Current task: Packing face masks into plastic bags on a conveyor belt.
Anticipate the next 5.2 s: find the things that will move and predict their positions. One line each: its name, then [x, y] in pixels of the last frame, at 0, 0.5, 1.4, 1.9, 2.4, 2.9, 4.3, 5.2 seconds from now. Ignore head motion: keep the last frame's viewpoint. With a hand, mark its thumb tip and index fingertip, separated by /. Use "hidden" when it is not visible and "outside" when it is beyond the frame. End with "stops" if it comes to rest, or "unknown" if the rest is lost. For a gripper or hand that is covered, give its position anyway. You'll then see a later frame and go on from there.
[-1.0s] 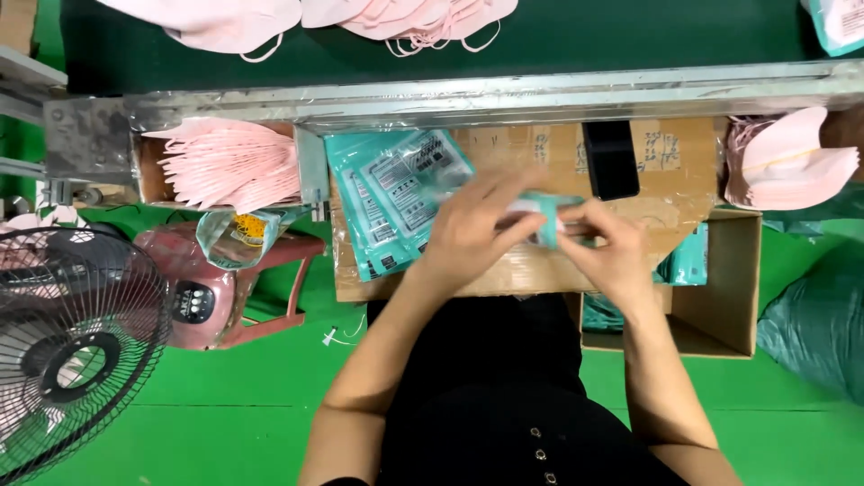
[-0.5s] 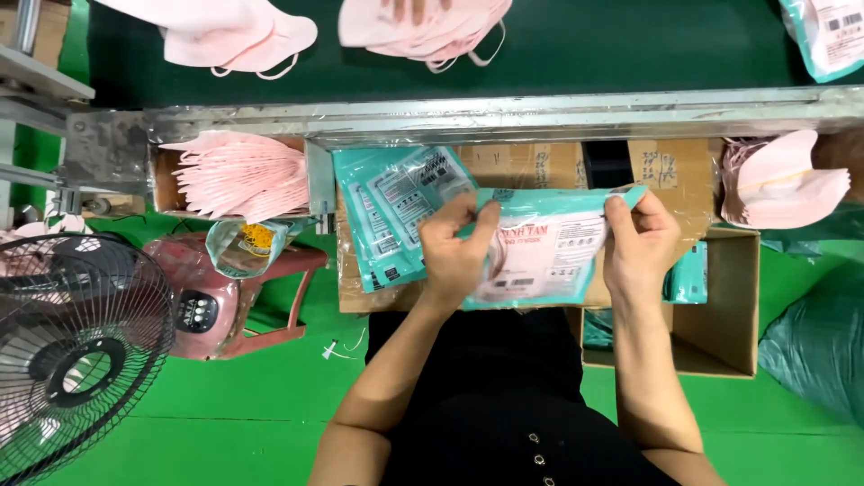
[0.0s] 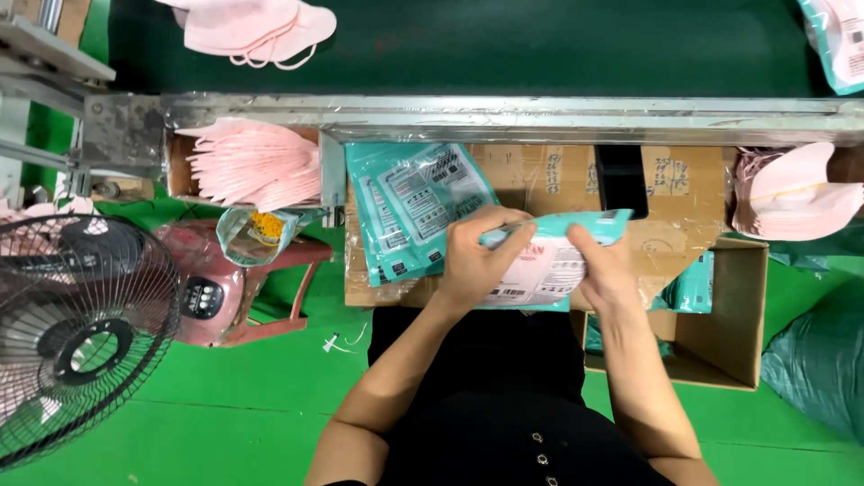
filled teal plastic bag of masks: [547, 259] [623, 39] [623, 39] [623, 39] [623, 39] [623, 39] hidden hidden
stack of pink face masks: [270, 157] [270, 157] [269, 157] [394, 103] [556, 227] [522, 222] [407, 216] [535, 190]
left hand: [529, 229]/[529, 217] [373, 229]/[341, 215] [364, 270]/[338, 253] [356, 221]/[296, 200] [537, 255]/[512, 183] [489, 213]/[515, 207] [347, 256]/[358, 236] [473, 212]/[458, 173]
right hand: [576, 227]/[578, 223] [562, 127]/[569, 111] [240, 174]/[200, 142] [408, 140]/[407, 116] [535, 248]/[587, 186] [629, 218]/[623, 204] [256, 146]/[249, 142] [503, 223]/[527, 157]

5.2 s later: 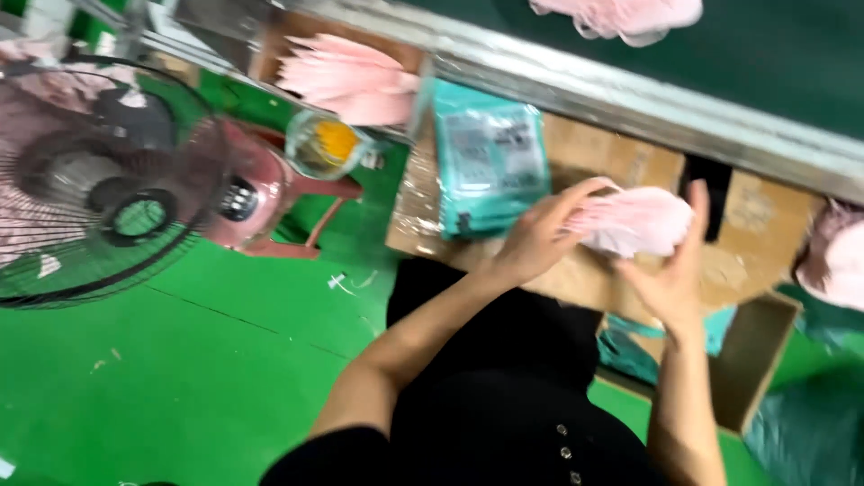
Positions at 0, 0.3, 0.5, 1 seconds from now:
stack of pink face masks: [632, 220] [651, 262] [648, 252] [555, 217]
left hand: [583, 224]/[587, 181] [617, 273]/[627, 202] [610, 259]/[614, 206] [504, 200]/[512, 192]
right hand: [618, 248]/[673, 191] [627, 271]/[664, 246] [645, 271]/[649, 250] [586, 212]/[585, 202]

